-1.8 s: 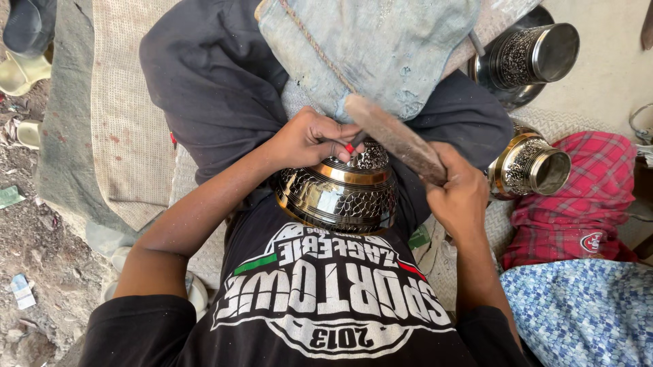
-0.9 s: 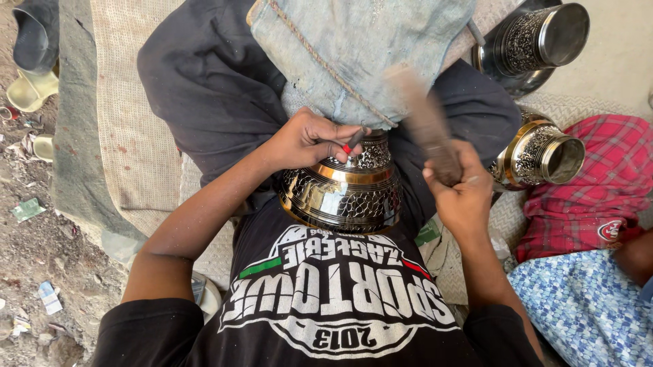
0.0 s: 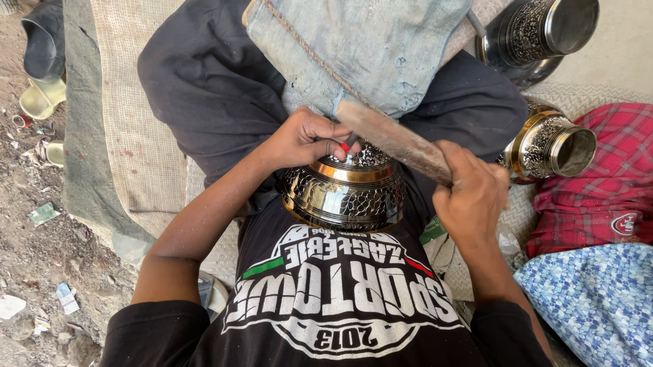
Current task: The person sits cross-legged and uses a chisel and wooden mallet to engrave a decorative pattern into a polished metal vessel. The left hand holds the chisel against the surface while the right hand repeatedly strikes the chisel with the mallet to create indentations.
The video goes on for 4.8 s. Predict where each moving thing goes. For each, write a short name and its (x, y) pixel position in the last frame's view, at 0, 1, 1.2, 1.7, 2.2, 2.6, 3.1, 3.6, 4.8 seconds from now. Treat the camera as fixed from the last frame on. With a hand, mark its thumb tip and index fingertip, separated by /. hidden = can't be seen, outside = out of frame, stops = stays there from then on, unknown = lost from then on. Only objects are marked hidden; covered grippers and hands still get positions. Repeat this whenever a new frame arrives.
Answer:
wooden mallet stick: (397, 143) (429, 114) (422, 121) (412, 130) (390, 145) (391, 148) (402, 142) (416, 123) (385, 124)
left hand: (345, 152)/(362, 125) (350, 160)/(365, 128) (349, 162)/(365, 130) (344, 162)/(362, 135) (339, 161)/(357, 139) (338, 163)/(354, 137) (338, 160)/(357, 137) (345, 160)/(362, 130) (349, 163)/(365, 131)
right hand: (439, 174)/(446, 141) (428, 169)/(436, 145) (426, 170)/(433, 148) (418, 175)/(429, 151) (427, 184)/(429, 159) (434, 183)/(437, 158) (441, 176)/(443, 149) (440, 165)/(445, 141) (411, 158)/(413, 137)

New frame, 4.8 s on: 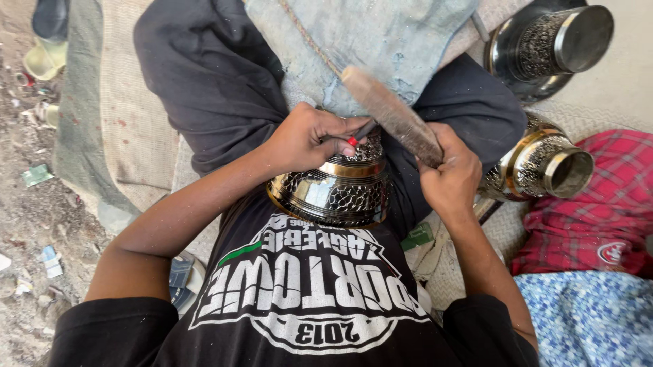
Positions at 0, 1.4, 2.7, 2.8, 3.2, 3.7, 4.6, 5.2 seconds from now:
wooden mallet stick: (394, 116) (404, 124) (387, 100) (403, 68) (391, 76) (411, 46) (387, 83) (402, 74)
left hand: (352, 150)/(373, 118) (359, 148)/(378, 121) (365, 138)/(365, 117) (363, 142)/(366, 109) (360, 137)/(365, 106) (353, 136)/(358, 122) (353, 143)/(357, 112) (353, 139)/(363, 101)
right hand: (417, 154)/(422, 132) (434, 151)/(441, 133) (444, 120)/(439, 91) (446, 119)/(439, 87) (446, 118)/(437, 86) (437, 116)/(437, 96) (442, 117)/(441, 89) (434, 115)/(448, 94)

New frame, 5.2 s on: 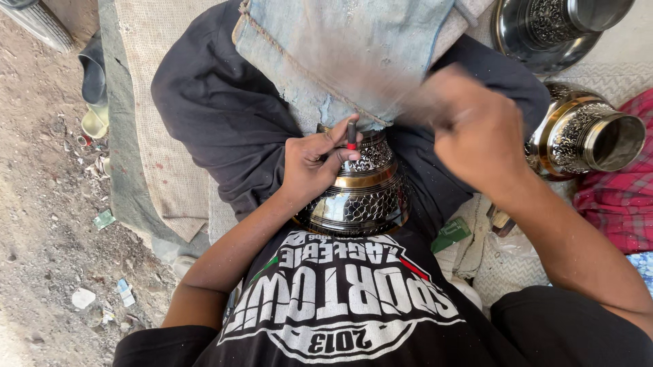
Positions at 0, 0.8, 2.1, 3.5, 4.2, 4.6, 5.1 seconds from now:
wooden mallet stick: (383, 87) (437, 53) (366, 105) (395, 79) (434, 53) (382, 87) (379, 99)
right hand: (422, 119)/(431, 98) (423, 112)/(426, 86) (432, 128)/(423, 99) (441, 119)/(437, 92) (433, 112)/(444, 65) (448, 119)/(436, 95) (449, 128)/(441, 99)

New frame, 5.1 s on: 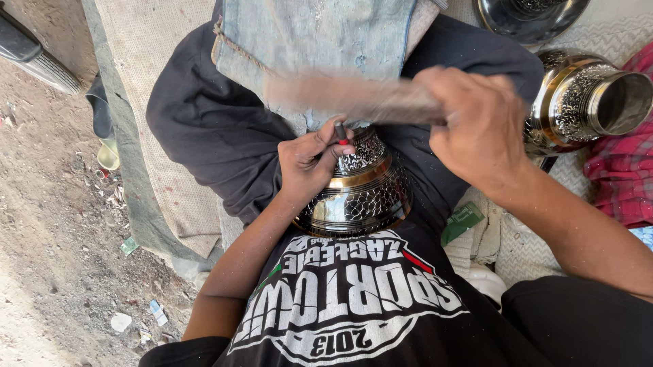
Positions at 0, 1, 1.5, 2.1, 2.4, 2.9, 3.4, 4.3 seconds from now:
wooden mallet stick: (357, 96) (391, 61) (435, 75) (381, 95) (381, 103) (369, 127) (374, 126) (437, 84)
left hand: (350, 146)/(346, 121) (344, 143)/(342, 115) (343, 145)/(340, 111) (342, 148)/(351, 122) (339, 147)/(348, 122) (334, 144)/(348, 126) (339, 148)/(348, 122) (341, 157)/(353, 126)
right hand: (432, 114)/(418, 87) (435, 107)/(416, 77) (408, 147)/(433, 129) (426, 139)/(426, 112) (421, 146)/(422, 120) (433, 160)/(429, 133) (433, 153)/(433, 132) (427, 148)/(440, 114)

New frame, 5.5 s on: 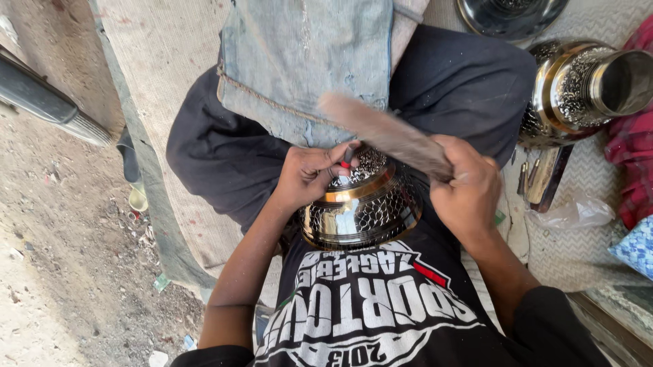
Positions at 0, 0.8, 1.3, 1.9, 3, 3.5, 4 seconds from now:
wooden mallet stick: (388, 137) (389, 140) (402, 128) (396, 156) (439, 150) (402, 157) (420, 146)
small metal chisel with red band: (347, 161) (348, 161) (344, 162) (344, 170) (343, 169) (344, 167) (302, 149)
left hand: (341, 168)/(353, 142) (338, 167)/(353, 141) (345, 172)/(349, 143) (337, 174)/(352, 155) (327, 171)/(349, 156) (330, 172)/(352, 150) (313, 156)/(301, 129)
right hand: (432, 167)/(433, 146) (450, 167)/(442, 151) (446, 171)/(443, 143) (443, 178)/(437, 152) (436, 190)/(440, 170) (449, 190)/(442, 164) (433, 193)/(438, 169)

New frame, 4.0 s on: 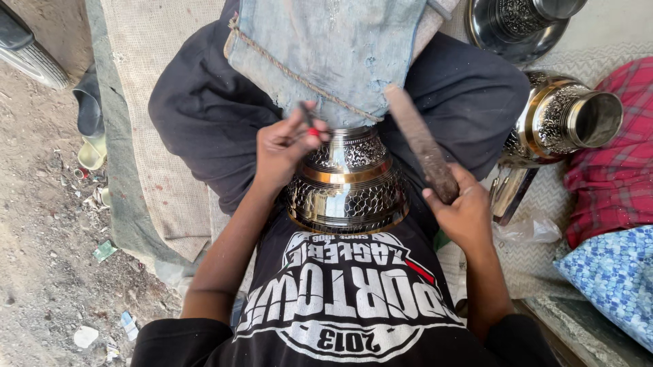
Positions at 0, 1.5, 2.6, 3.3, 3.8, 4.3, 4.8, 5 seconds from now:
wooden mallet stick: (421, 144) (487, 107) (473, 79) (465, 78) (424, 86) (467, 62) (470, 49) (478, 39)
small metal chisel with red band: (310, 125) (378, 113) (386, 113) (382, 113) (382, 113) (373, 111) stops
left hand: (319, 135)/(313, 104) (383, 127)/(377, 83) (366, 127)/(391, 93) (364, 128)/(385, 93) (361, 129)/(379, 111) (355, 127)/(373, 94) (353, 128)/(368, 93) (354, 129)/(370, 99)
right hand: (426, 191)/(435, 169) (442, 160)/(463, 130) (478, 112)/(479, 94) (472, 110)/(478, 78) (475, 110)/(462, 81) (469, 102)/(466, 78) (454, 95)/(461, 59) (447, 100)/(446, 62)

